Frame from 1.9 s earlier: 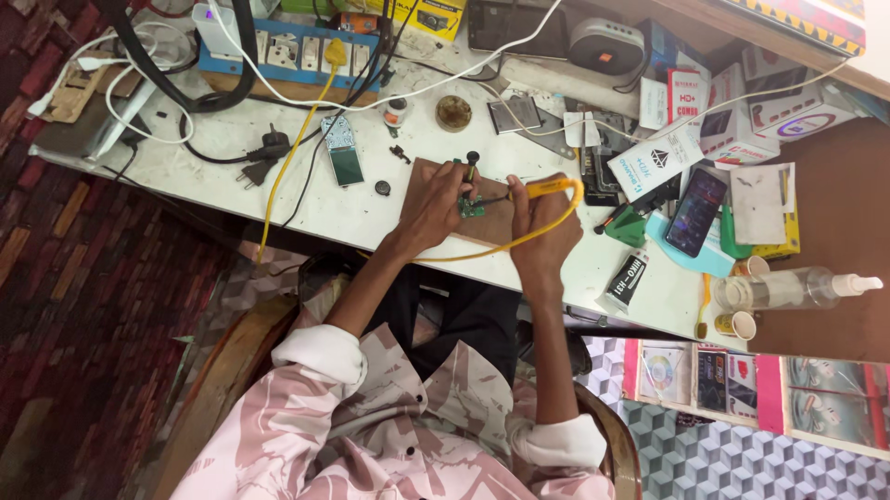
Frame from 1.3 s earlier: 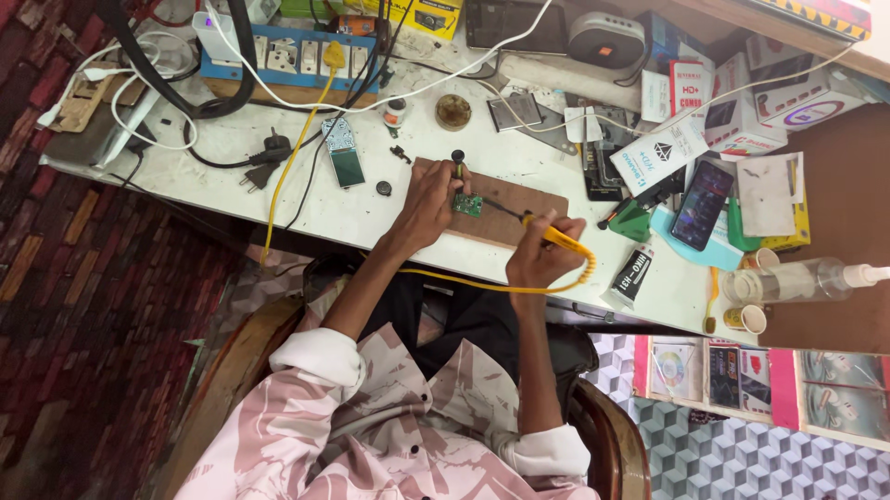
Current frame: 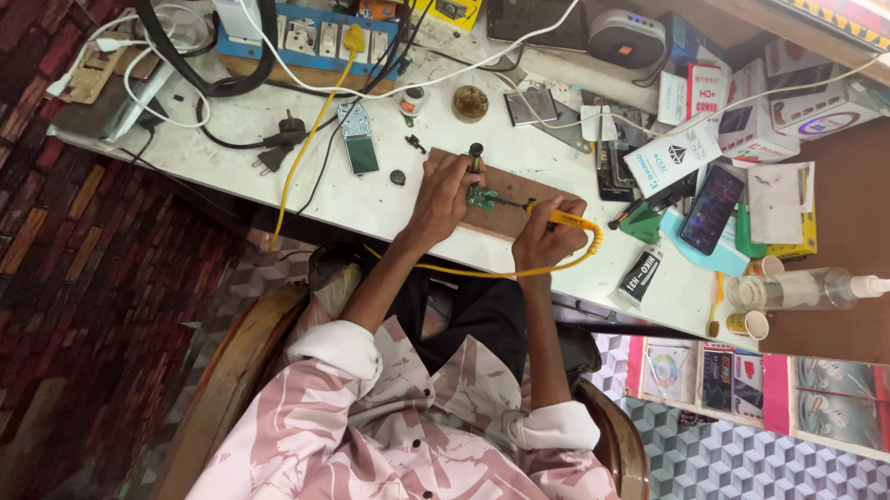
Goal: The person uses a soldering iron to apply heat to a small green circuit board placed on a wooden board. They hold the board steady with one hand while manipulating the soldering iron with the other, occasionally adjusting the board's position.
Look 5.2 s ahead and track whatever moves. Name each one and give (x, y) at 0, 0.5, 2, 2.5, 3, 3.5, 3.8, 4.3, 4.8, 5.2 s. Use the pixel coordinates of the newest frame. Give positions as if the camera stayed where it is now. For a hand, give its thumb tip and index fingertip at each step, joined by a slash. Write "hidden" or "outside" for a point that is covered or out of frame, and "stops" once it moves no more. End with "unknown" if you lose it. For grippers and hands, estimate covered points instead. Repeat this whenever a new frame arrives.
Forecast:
yellow soldering iron: (547, 212) (549, 172) (553, 194) (581, 202) (558, 132) (535, 126) (536, 129) stops
right hand: (554, 195)/(550, 216) (550, 155)/(551, 167) (563, 173)/(561, 197) (610, 187)/(593, 207) (561, 130)/(557, 125) (532, 129)/(536, 119) (531, 132)/(535, 119) stops

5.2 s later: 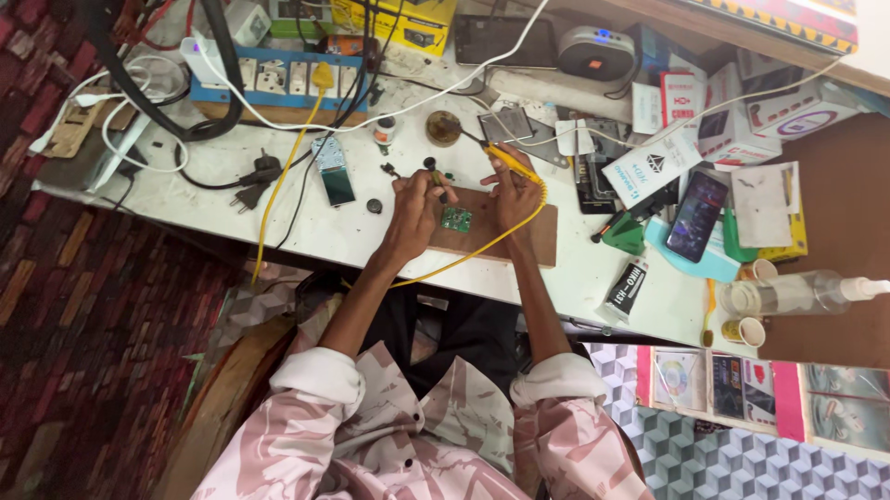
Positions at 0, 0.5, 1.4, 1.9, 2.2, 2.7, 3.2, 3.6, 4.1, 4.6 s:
yellow soldering iron: (499, 154) (495, 154) (497, 155) (524, 156) (572, 224) (558, 226) (545, 218) stops
right hand: (497, 158)/(501, 144) (491, 156)/(493, 142) (491, 158)/(494, 149) (532, 163)/(526, 154) (599, 231)/(588, 216) (586, 218)/(565, 224) (577, 206)/(556, 223) stops

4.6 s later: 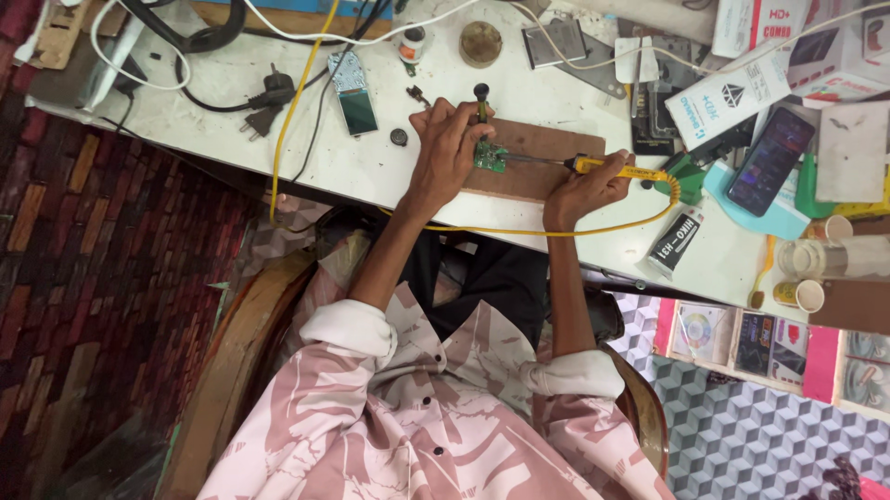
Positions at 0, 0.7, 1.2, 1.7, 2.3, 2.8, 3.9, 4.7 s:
yellow soldering iron: (588, 167) (585, 164) (560, 155) (554, 114) (548, 136) (561, 188) (554, 96) (535, 93)
left hand: (487, 124)/(490, 111) (488, 124)/(489, 111) (484, 125)/(486, 110) (485, 125)/(486, 114) (483, 128)/(486, 115) (480, 131)/(485, 116) (486, 136)/(491, 129) (492, 134)/(493, 125)
right hand: (628, 152)/(602, 169) (621, 149)/(600, 164) (580, 132)/(570, 156) (555, 94)/(559, 109) (538, 124)/(550, 138) (565, 177)/(564, 198) (556, 95)/(557, 86) (532, 103)/(535, 88)

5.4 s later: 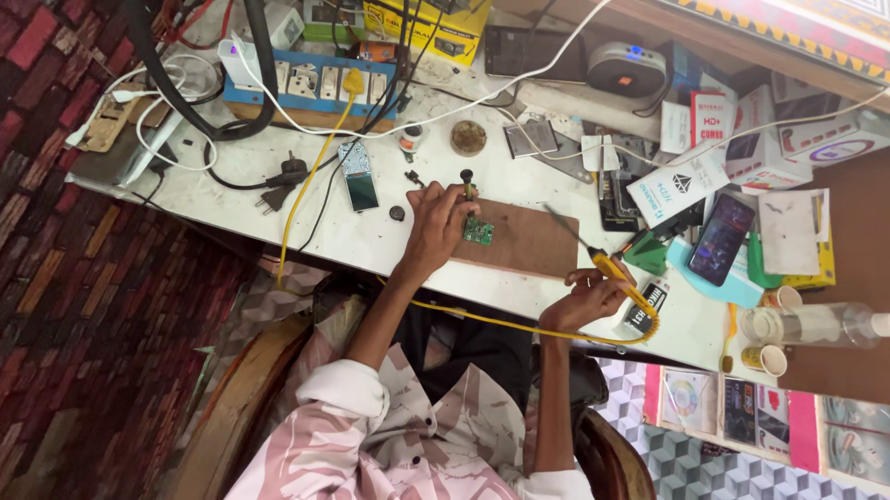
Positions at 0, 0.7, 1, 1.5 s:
yellow soldering iron: (604, 262) (572, 244) stops
right hand: (630, 281)/(613, 258) (600, 237)/(573, 240) (596, 240)/(572, 247) (590, 236)/(567, 245)

